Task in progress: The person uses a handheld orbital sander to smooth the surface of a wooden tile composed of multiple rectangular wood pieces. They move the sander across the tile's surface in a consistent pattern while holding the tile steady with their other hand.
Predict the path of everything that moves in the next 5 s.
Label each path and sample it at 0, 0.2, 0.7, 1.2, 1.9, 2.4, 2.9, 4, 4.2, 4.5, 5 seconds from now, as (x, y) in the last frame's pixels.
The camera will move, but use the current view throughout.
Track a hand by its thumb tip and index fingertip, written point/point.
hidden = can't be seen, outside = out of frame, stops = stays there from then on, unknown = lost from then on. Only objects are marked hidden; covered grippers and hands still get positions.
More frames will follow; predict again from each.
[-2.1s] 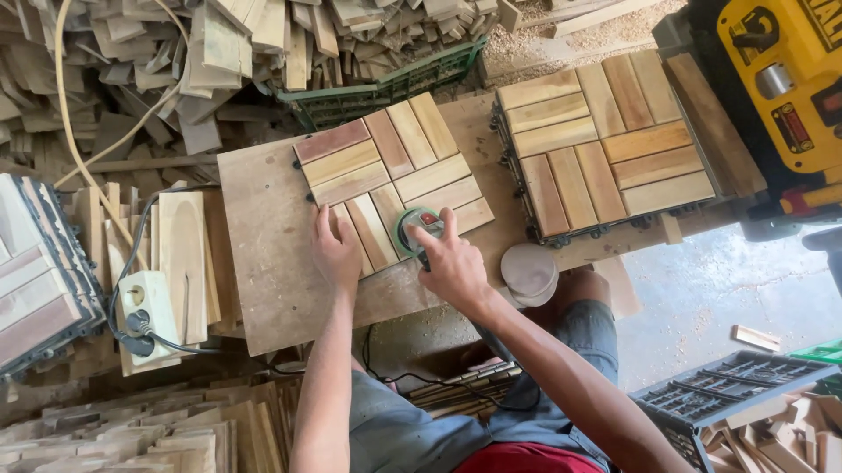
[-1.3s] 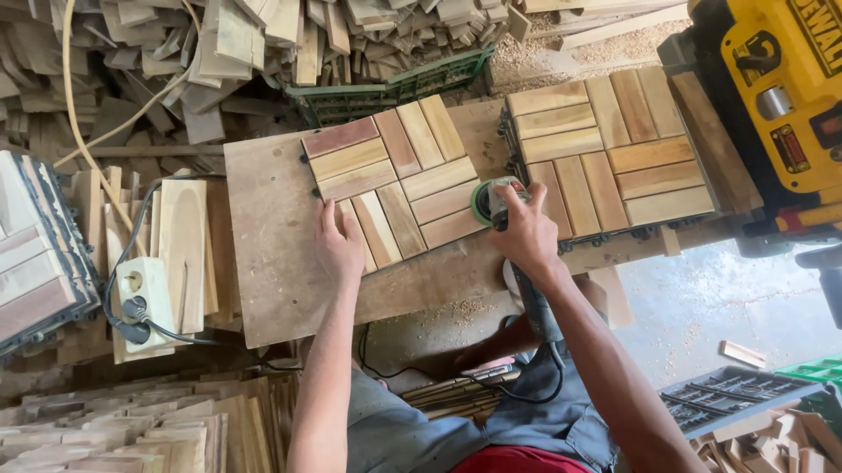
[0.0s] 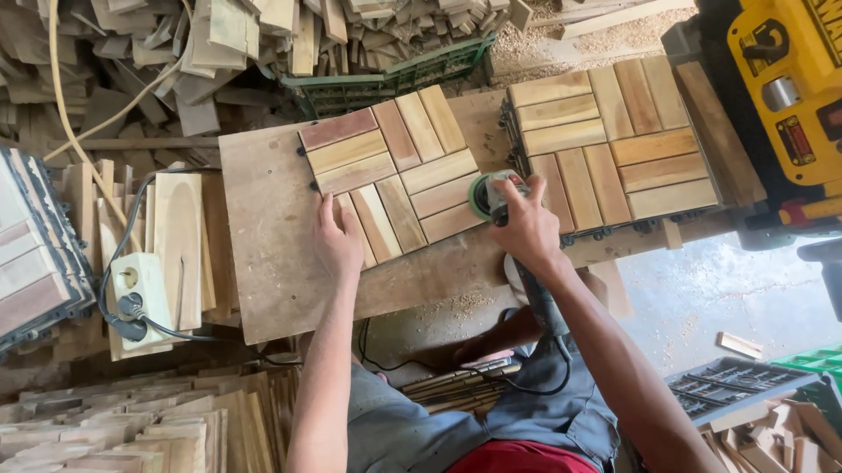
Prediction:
corded handheld sander with green disc: (499, 205) (502, 198) (464, 195) (422, 208) (489, 191) (449, 201) (434, 195) (434, 188) (462, 178) (466, 179) (430, 193)
right hand: (500, 230)/(496, 186) (503, 224)/(501, 182) (468, 223)/(463, 184) (427, 238)/(412, 197) (489, 216)/(488, 173) (454, 228)/(447, 186) (438, 223)/(428, 180) (440, 213)/(430, 172) (466, 201)/(461, 159) (468, 203)/(465, 160) (435, 219)/(425, 174)

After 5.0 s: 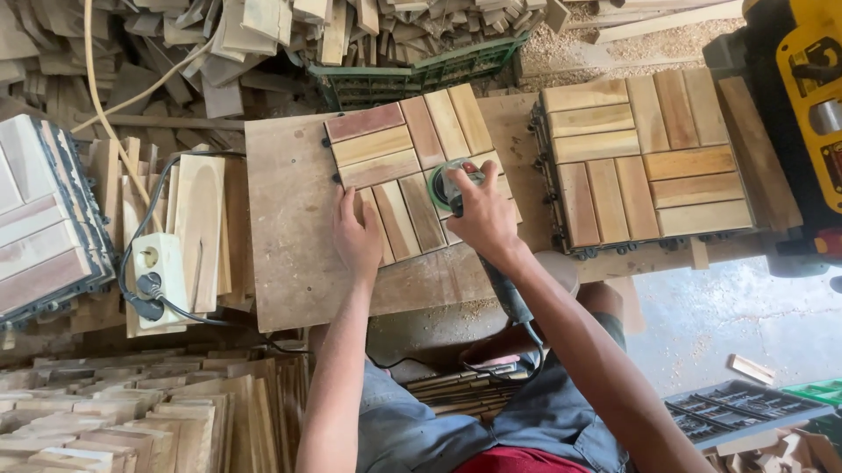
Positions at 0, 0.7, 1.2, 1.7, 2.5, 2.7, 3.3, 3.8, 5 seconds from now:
corded handheld sander with green disc: (455, 194) (474, 196) (474, 194) (468, 198) (504, 182) (508, 179) (429, 194) (487, 178) (454, 180)
right hand: (458, 221)/(451, 175) (477, 224)/(472, 182) (478, 222)/(473, 178) (471, 227)/(466, 183) (503, 205)/(503, 162) (507, 201)/(509, 158) (433, 221)/(424, 177) (486, 202)/(484, 158) (454, 206)/(447, 161)

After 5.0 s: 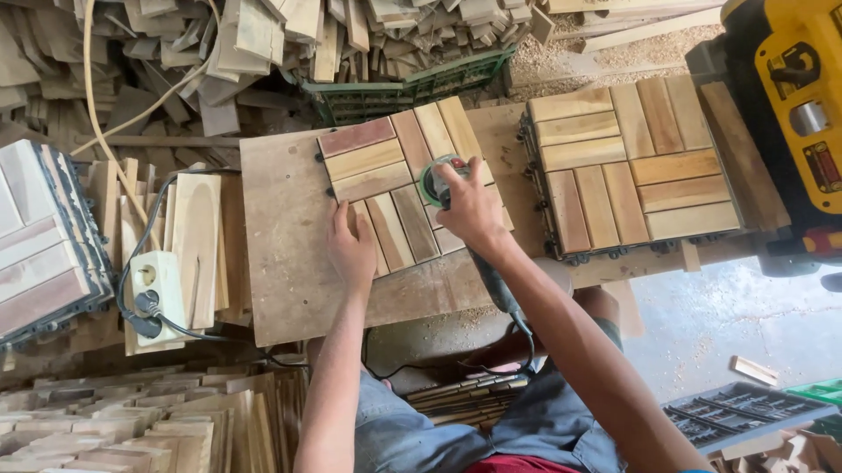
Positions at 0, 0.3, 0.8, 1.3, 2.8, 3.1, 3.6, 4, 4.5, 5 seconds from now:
corded handheld sander with green disc: (445, 191) (474, 183) (496, 178) (438, 198) (450, 195) (485, 185) (462, 194) (465, 194) (475, 196) (463, 209)
right hand: (446, 216)/(438, 172) (473, 207)/(470, 163) (490, 199)/(495, 158) (443, 224)/(433, 181) (453, 220)/(447, 178) (482, 210)/(484, 165) (463, 222)/(459, 176) (467, 221)/(462, 176) (475, 221)/(473, 177) (465, 238)/(459, 193)

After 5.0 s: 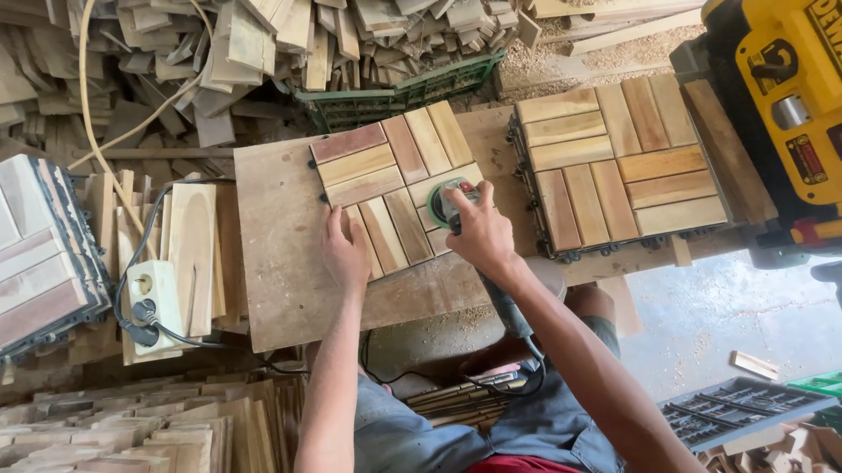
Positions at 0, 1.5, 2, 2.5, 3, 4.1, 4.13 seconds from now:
corded handheld sander with green disc: (453, 210) (475, 212) (465, 216) (466, 216) (475, 212) stops
right hand: (456, 239)/(448, 195) (475, 237)/(472, 195) (467, 243)/(461, 199) (468, 242)/(462, 200) (476, 239)/(472, 195) (487, 239)/(483, 197) (483, 242)/(478, 200)

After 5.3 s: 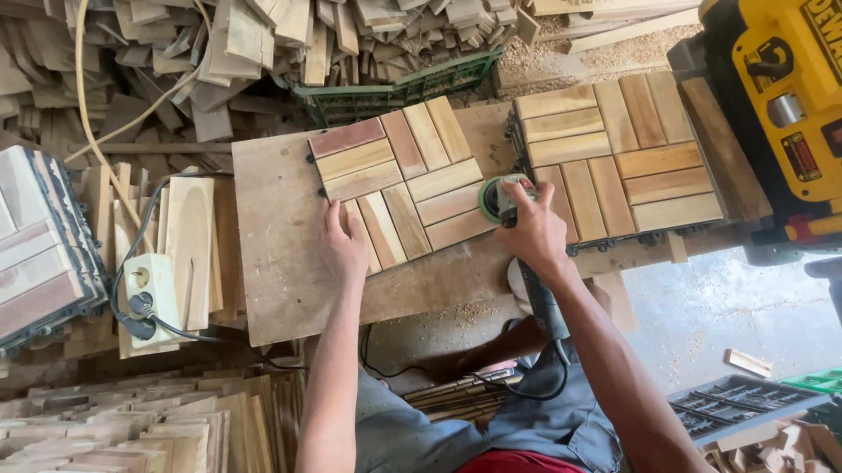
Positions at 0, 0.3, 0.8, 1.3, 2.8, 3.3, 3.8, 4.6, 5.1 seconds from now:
corded handheld sander with green disc: (507, 206) (496, 216) (439, 245) (479, 224) (471, 219) (434, 229) (477, 209) (482, 211) (438, 238)
left hand: (352, 217)/(337, 202) (353, 218)/(337, 203) (362, 217)/(339, 203) (338, 228)/(316, 217) stops
right hand: (508, 233)/(506, 190) (495, 244)/(494, 199) (445, 277)/(430, 233) (479, 251)/(475, 208) (474, 245)/(469, 205) (441, 255)/(427, 215) (478, 234)/(476, 193) (483, 237)/(480, 195) (446, 269)/(433, 226)

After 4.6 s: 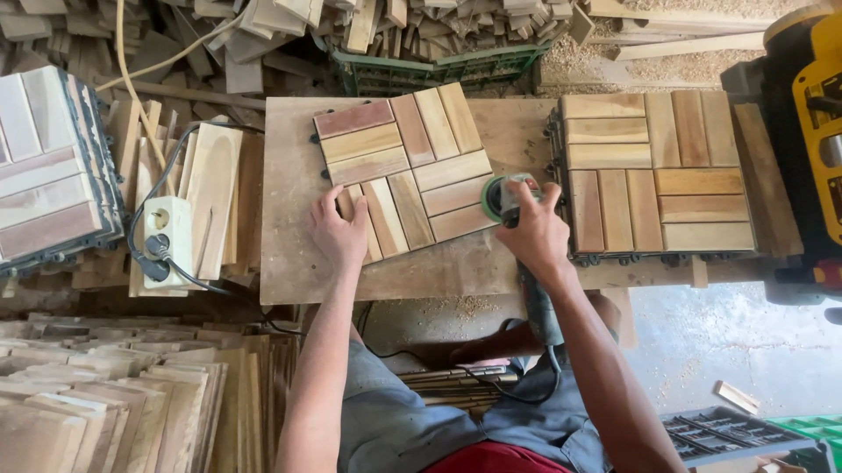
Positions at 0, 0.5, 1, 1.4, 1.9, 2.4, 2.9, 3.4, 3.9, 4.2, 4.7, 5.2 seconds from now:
corded handheld sander with green disc: (509, 206) (462, 227) (507, 221) (490, 223) (488, 218) (477, 215) (499, 210) (482, 212) (491, 207) (470, 215) (490, 205) (444, 218)
right hand: (507, 233)/(510, 190) (464, 259)/(459, 214) (503, 250)/(508, 205) (489, 254)/(491, 210) (488, 247)/(489, 203) (477, 246)/(476, 199) (497, 236)/(498, 190) (481, 242)/(481, 196) (489, 237)/(491, 191) (473, 244)/(469, 197) (490, 234)/(491, 189) (449, 251)/(441, 205)

